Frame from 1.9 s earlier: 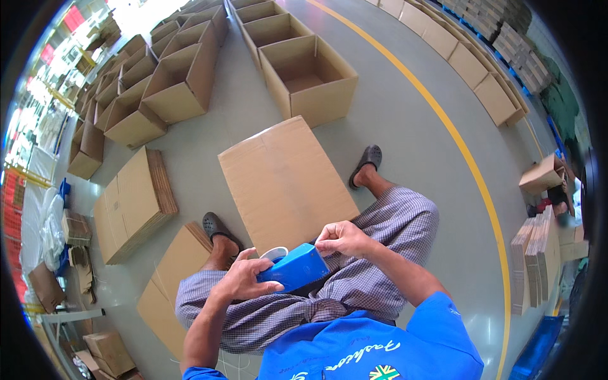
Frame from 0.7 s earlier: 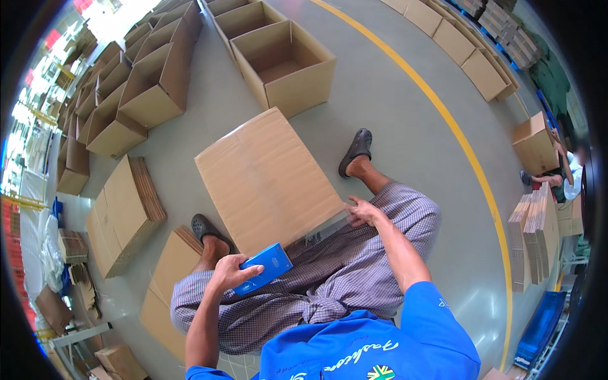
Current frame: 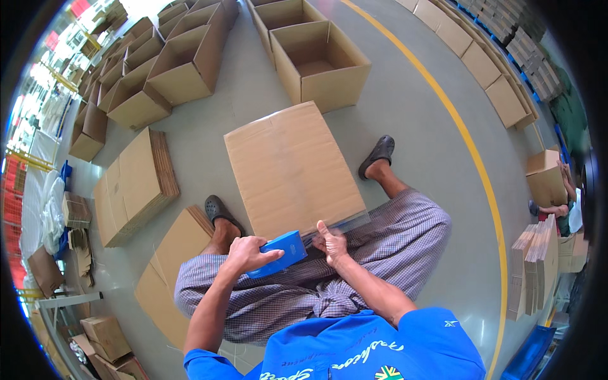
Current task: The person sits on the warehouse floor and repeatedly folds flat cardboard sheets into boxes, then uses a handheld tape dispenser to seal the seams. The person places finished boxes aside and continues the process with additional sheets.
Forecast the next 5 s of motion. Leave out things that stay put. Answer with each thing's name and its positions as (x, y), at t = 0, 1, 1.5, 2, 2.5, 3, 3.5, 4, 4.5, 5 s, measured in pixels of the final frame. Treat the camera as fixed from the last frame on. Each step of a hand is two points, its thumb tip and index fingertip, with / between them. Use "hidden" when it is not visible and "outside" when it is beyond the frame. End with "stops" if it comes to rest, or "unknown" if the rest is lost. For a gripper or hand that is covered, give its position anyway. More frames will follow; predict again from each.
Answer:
blue tape dispenser: (280, 254) (251, 257) (247, 253) (265, 176) (270, 173) stops
left hand: (282, 255)/(268, 249) (256, 252)/(238, 254) (249, 243)/(234, 250) (267, 193)/(258, 180) (303, 229)/(297, 220) (296, 234)/(292, 218) (266, 242)/(249, 224) (272, 243)/(268, 234) (288, 245)/(281, 240) (252, 230)/(264, 226)
right hand: (319, 223)/(319, 230) (325, 218)/(329, 223) (313, 216)/(315, 222) (314, 244)/(318, 245) (315, 226)/(308, 212) (331, 220)/(325, 201) (357, 205)/(359, 196) (356, 206)/(358, 207) (352, 212)/(350, 214) (357, 187)/(355, 187)

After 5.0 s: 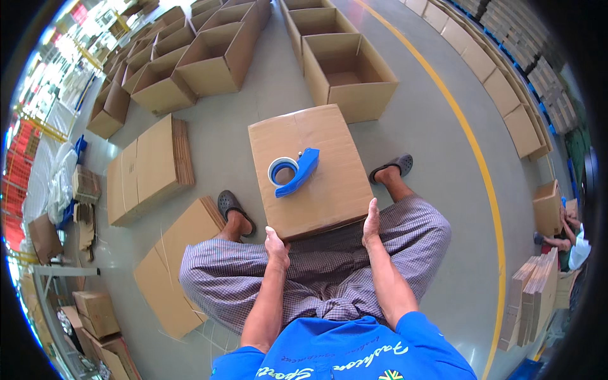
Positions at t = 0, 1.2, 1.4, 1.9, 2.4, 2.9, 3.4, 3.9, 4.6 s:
taped cardboard box: (311, 171) (313, 210) (313, 210) (313, 210) (313, 217) (311, 211) (310, 213) (310, 208) (310, 207)
blue tape dispenser: (293, 173) (295, 222) (293, 222) (209, 172) (221, 166) (225, 168) (207, 174) (248, 187) (319, 220)
left hand: (265, 227)/(277, 226) (291, 240)/(288, 218) (281, 238)/(282, 224) (204, 175)/(193, 174) (224, 164)/(210, 165) (229, 164)/(215, 167) (210, 171)/(198, 172) (251, 188)/(240, 187) (302, 201)/(300, 196)
right hand: (373, 199)/(370, 200) (320, 214)/(311, 206) (317, 216)/(314, 216) (369, 137)/(369, 141) (358, 147)/(359, 150) (339, 144)/(355, 134) (332, 150)/(353, 135) (338, 147)/(350, 134) (310, 166)/(309, 152)

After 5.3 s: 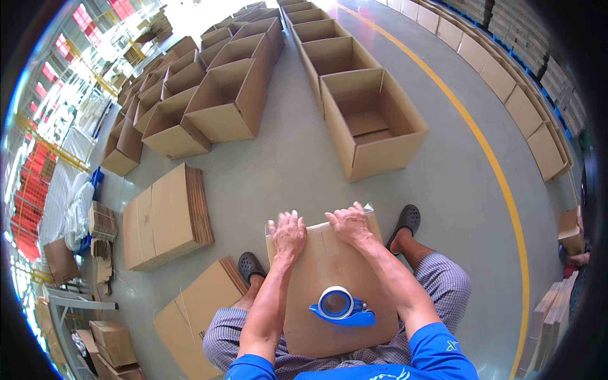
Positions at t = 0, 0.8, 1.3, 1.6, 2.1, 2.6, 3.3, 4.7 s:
taped cardboard box: (331, 283) (339, 282) (335, 282) (334, 276) (332, 270) (337, 277) (332, 264) (307, 270)
blue tape dispenser: (342, 308) (342, 308) (342, 308) (342, 308) (341, 302) (317, 313) (311, 312) (256, 308)
left hand: (299, 221)/(289, 211) (277, 223)/(266, 212) (267, 237)/(273, 233) (279, 257)/(267, 253) (331, 315)/(330, 299) (326, 333)/(315, 328) (318, 327)/(308, 323) (275, 318)/(263, 320)
right hand: (331, 216)/(337, 215) (371, 202)/(375, 208) (368, 215)/(367, 216) (374, 236)/(369, 237) (329, 236)/(330, 216) (295, 225)/(305, 199) (343, 271)/(342, 255) (352, 290)/(351, 285)

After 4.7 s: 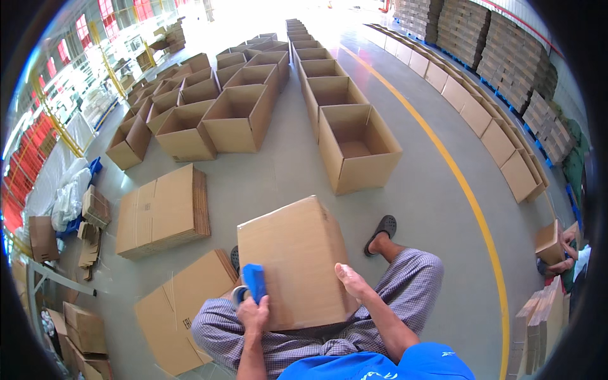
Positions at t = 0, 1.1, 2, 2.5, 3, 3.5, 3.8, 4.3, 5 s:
taped cardboard box: (295, 264) (310, 199) (278, 143) stops
blue tape dispenser: (251, 284) (217, 285) (233, 289) (285, 287) (281, 297) (191, 308) (223, 356) (270, 368) (280, 375)
left hand: (266, 298)/(254, 300) (226, 289)/(224, 286) (249, 294)/(246, 291) (295, 294)/(292, 287) (291, 301)/(286, 293) (216, 300)/(215, 292) (232, 345)/(232, 345) (293, 367)/(289, 370) (279, 354)/(278, 357)
right hand: (338, 265)/(336, 269) (284, 217)/(292, 205) (309, 283)/(308, 275) (405, 268)/(397, 262) (388, 283)/(386, 273) (443, 351)/(443, 343) (381, 322)/(382, 317) (393, 314)/(393, 308) (424, 298)/(425, 271)

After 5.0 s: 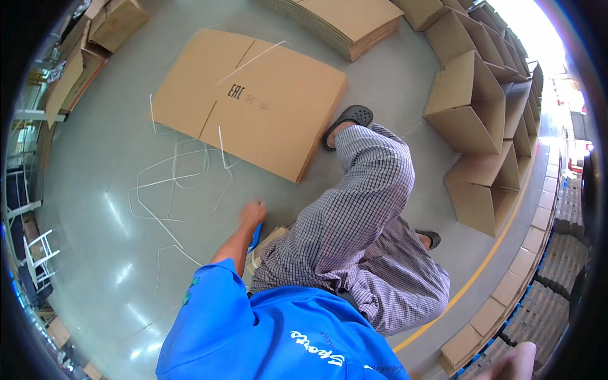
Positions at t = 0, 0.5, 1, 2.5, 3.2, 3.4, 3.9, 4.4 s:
folding cardboard box with EAC mark: (248, 101) (251, 97) (249, 85) (265, 79) (249, 81) (240, 33) (385, 21) (492, 228)
left hand: (264, 204)/(258, 203) (273, 157)/(269, 166) (296, 144)/(285, 141) (293, 175)/(285, 146) (256, 164)/(235, 161) (247, 77)/(234, 75) (333, 41)/(319, 23) (399, 225)/(409, 197)
right hand: (465, 348)/(478, 334) (473, 368)/(494, 351) (444, 287)/(466, 262) (370, 272)/(377, 267) (371, 267)/(377, 261) (372, 263)/(378, 256) (387, 247)/(394, 238) (412, 227)/(415, 220)

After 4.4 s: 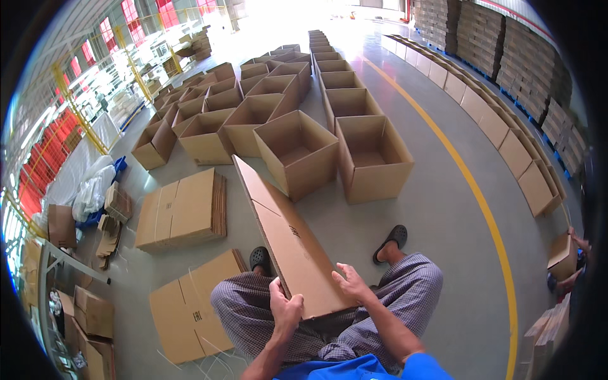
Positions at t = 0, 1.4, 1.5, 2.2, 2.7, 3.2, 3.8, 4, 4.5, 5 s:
folding cardboard box with EAC mark: (290, 242) (286, 234) (292, 218) (321, 207) (331, 222) (282, 241) (278, 244) (276, 243) (343, 243) (329, 263)
left hand: (296, 296)/(284, 278) (268, 276)/(258, 259) (272, 256)/(261, 239) (335, 290)/(325, 264) (337, 306)/(343, 271) (294, 308)/(294, 289) (310, 316)/(310, 294) (326, 315)/(317, 305) (312, 304)/(296, 297) (264, 260)/(253, 233)
right hand: (334, 274)/(339, 264) (331, 278)/(340, 278) (331, 267)/(338, 269) (325, 229)/(331, 219) (346, 228)/(348, 219) (299, 287)/(299, 279) (279, 267)/(286, 249) (295, 244)/(297, 221) (414, 228)/(425, 203) (403, 305)/(408, 271)

